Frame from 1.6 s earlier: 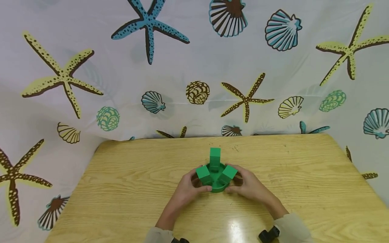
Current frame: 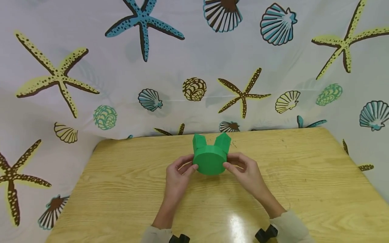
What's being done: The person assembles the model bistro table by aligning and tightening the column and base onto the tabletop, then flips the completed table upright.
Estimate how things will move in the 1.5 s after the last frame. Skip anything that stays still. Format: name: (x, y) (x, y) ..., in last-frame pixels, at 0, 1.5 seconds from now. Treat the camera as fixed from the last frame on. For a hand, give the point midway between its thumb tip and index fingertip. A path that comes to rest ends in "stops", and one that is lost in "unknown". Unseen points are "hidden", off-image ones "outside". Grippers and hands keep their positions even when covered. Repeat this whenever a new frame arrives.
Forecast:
green three-legged model table: (211, 156) (216, 167)

